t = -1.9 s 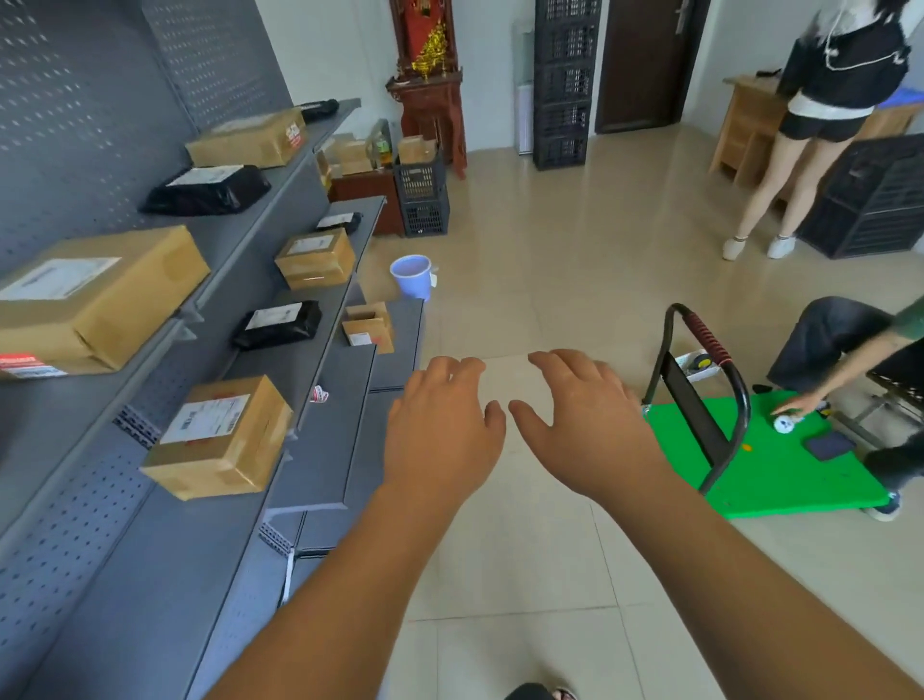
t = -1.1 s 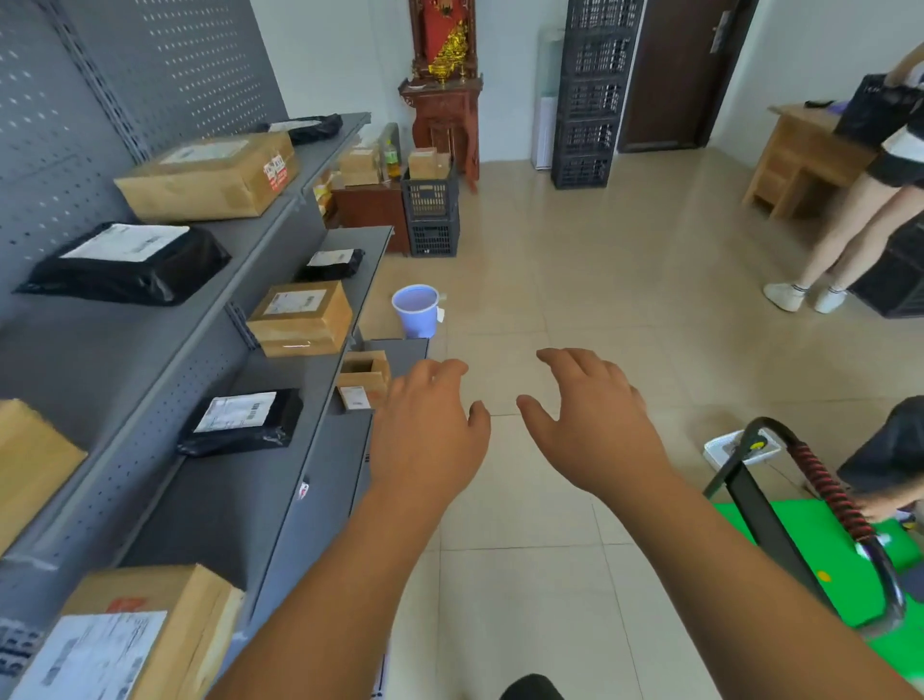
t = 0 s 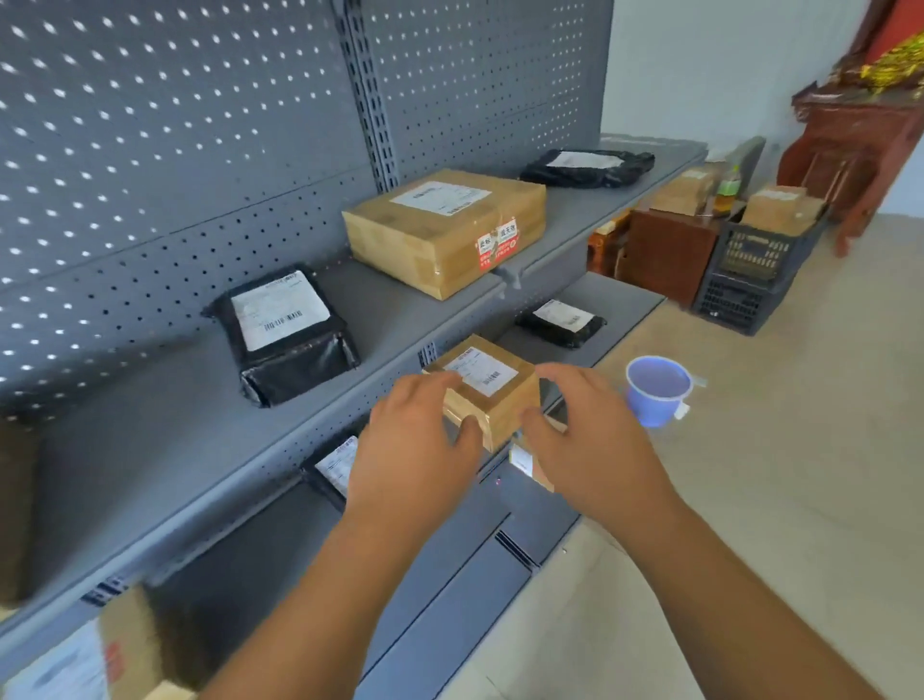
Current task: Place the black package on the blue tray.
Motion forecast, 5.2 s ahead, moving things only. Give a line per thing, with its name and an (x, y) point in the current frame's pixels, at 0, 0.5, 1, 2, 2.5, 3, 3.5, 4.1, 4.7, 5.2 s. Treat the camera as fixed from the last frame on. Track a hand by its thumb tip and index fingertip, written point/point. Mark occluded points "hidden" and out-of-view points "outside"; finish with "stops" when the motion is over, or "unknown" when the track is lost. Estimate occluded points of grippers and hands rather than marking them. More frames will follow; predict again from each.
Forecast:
thick black package with white label: (284, 333) (284, 333) (289, 335) (257, 315) outside hidden hidden hidden hidden hidden
left hand: (467, 413)/(459, 377) (278, 327)/(267, 298) (252, 331)/(259, 325) (235, 328)/(230, 318) outside unknown
right hand: (527, 403)/(530, 366) (338, 315)/(346, 286) (307, 306)/(314, 301) (303, 290)/(284, 289) (35, 421)/outside unknown

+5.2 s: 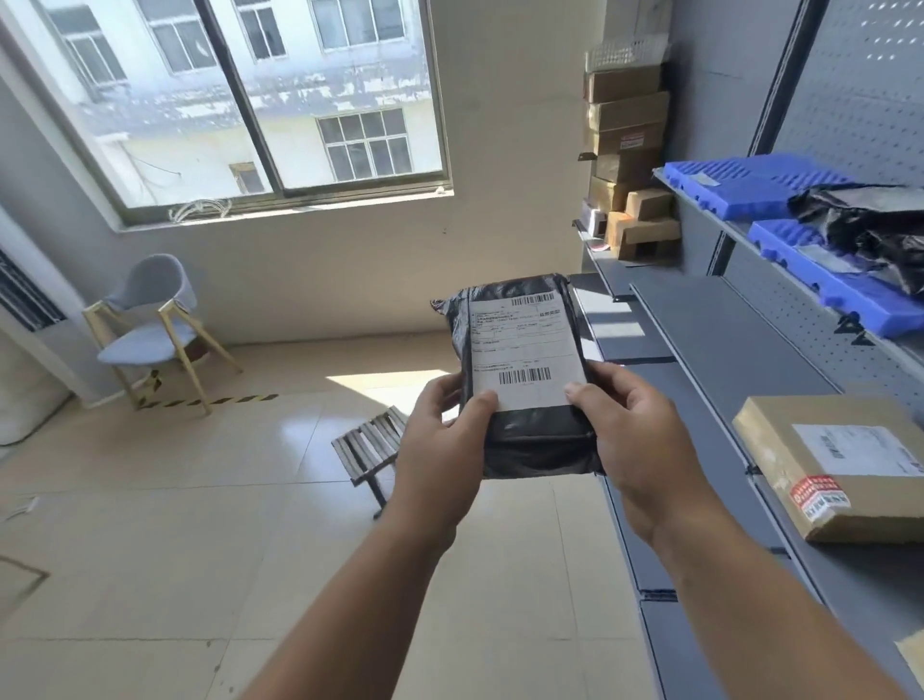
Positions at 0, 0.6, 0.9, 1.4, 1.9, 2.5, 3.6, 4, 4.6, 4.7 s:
thick black package with white label: (521, 375) (532, 240) (573, 194) (733, 156) (879, 155) (907, 179) (901, 178) (901, 178) hidden hidden
left hand: (486, 394)/(483, 375) (509, 233)/(503, 233) (545, 184)/(546, 186) (689, 135)/(700, 133) (822, 121)/(843, 120) (855, 142)/(878, 140) (818, 152)/(879, 119) (803, 277)/(889, 256) outside outside
right hand: (576, 386)/(566, 364) (559, 229)/(554, 222) (587, 175)/(585, 167) (729, 131)/(740, 128) (860, 120)/(873, 116) (866, 155)/(880, 120) (840, 178)/(915, 146) (798, 308)/(884, 305) outside outside

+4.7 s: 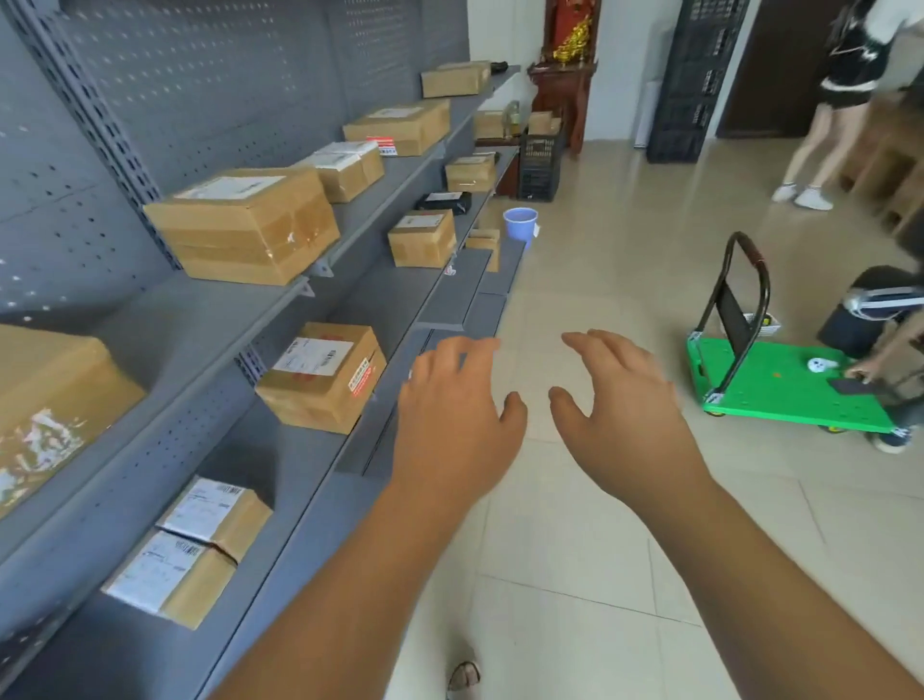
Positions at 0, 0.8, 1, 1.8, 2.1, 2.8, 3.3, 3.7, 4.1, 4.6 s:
left hand: (512, 389)/(494, 338) (576, 235)/(572, 210) (592, 206)/(586, 187) (558, 147)/(553, 136) (561, 146)/(557, 136) (536, 135)/(529, 130) (498, 144)/(489, 142) (481, 154)/(469, 156) (467, 176)/(457, 180) (456, 196)/(454, 202)
right hand: (556, 391)/(565, 337) (599, 241)/(615, 218) (612, 209)/(623, 189) (578, 150)/(586, 138) (580, 146)/(588, 136) (548, 134)/(546, 129) (507, 140)/(504, 138) (483, 152)/(476, 152) (470, 173)/(464, 175) (459, 188)/(456, 190)

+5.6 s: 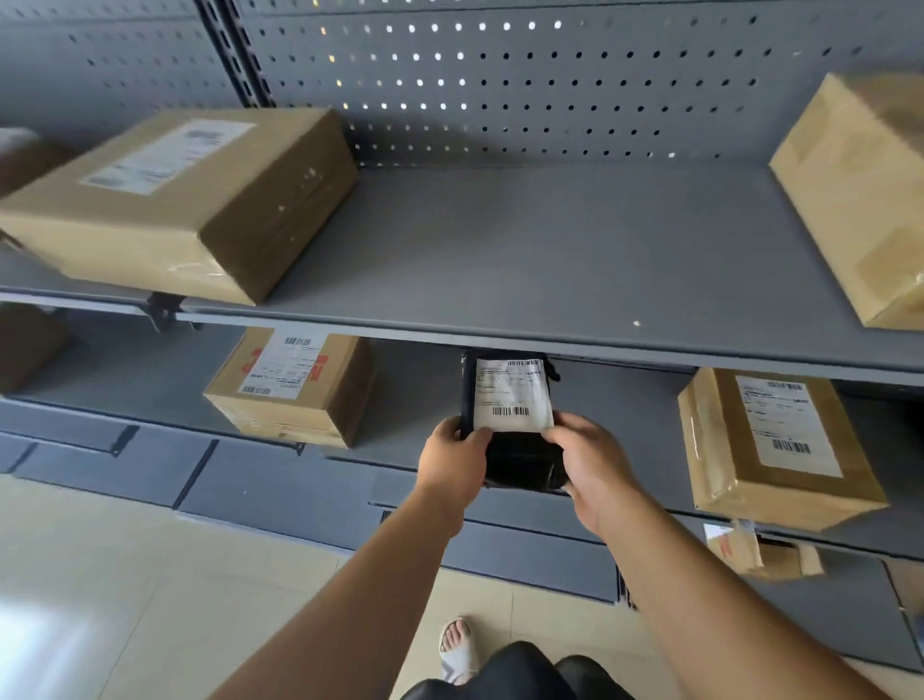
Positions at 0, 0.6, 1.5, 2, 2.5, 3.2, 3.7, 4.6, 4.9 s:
small black package with white label: (513, 417) (362, 486) outside outside outside outside outside outside outside
left hand: (480, 429)/(482, 416) (320, 533)/(311, 518) outside outside outside outside outside outside outside
right hand: (543, 434)/(528, 424) (394, 505)/(364, 493) outside outside outside outside outside outside outside

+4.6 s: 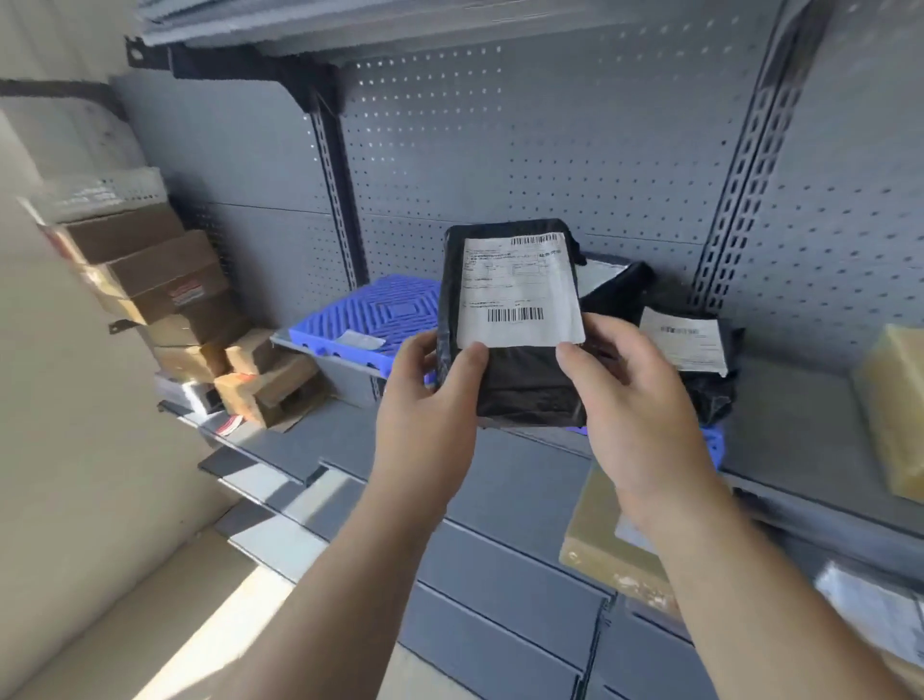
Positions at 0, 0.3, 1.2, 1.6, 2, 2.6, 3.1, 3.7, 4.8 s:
small black package with white label: (515, 323) (651, 277) (685, 323) (687, 325) (683, 328) (683, 328) (683, 328) hidden hidden
left hand: (476, 341)/(469, 329) (624, 280)/(617, 276) (673, 316)/(649, 315) (675, 318)/(640, 291) (680, 337)/(655, 297) (700, 507)/(696, 444) outside unknown
right hand: (566, 345)/(558, 317) (709, 294)/(699, 270) (708, 323)/(718, 310) (721, 325)/(745, 295) (729, 351)/(760, 314) (757, 541)/(814, 496) outside unknown

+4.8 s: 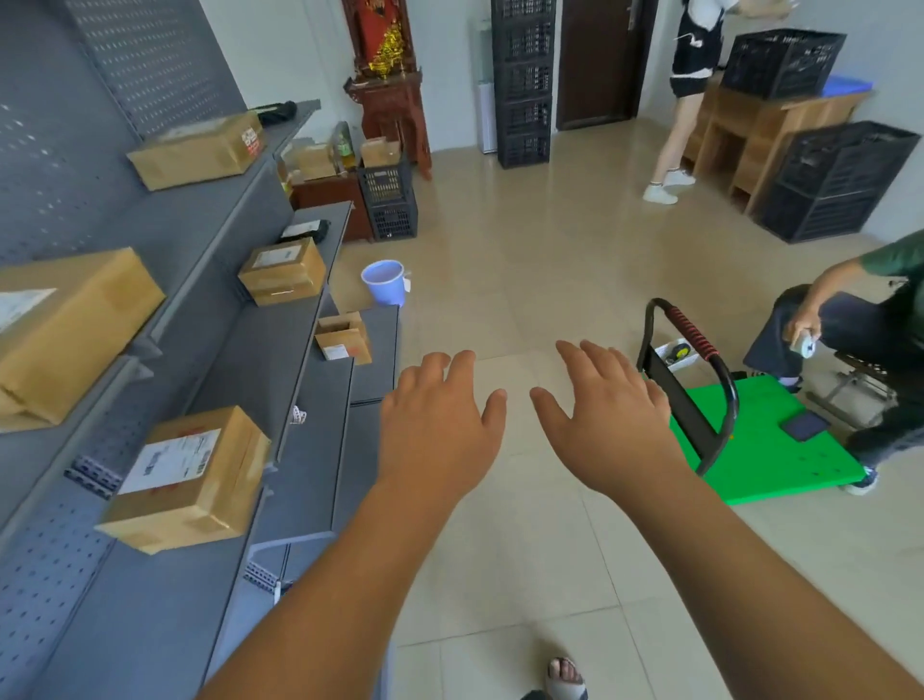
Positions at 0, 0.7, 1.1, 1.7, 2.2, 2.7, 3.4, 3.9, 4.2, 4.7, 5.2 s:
left hand: (497, 389)/(469, 354) (423, 206)/(407, 198) (418, 168)/(407, 161) (416, 122)/(407, 118) (390, 109)/(382, 104) (373, 103)/(366, 98) (308, 89)/(296, 84) (263, 101)/(249, 101) (261, 106)/(250, 111) (265, 109)/(264, 104) (272, 96)/(260, 91)
right hand: (538, 387)/(562, 341) (444, 194)/(456, 175) (435, 159)/(448, 148) (434, 113)/(439, 105) (407, 95)/(411, 87) (384, 92)/(385, 86) (308, 81)/(297, 78) (266, 87)/(255, 89) (260, 95)/(250, 97) (267, 104)/(257, 100) (274, 93)/(259, 85)

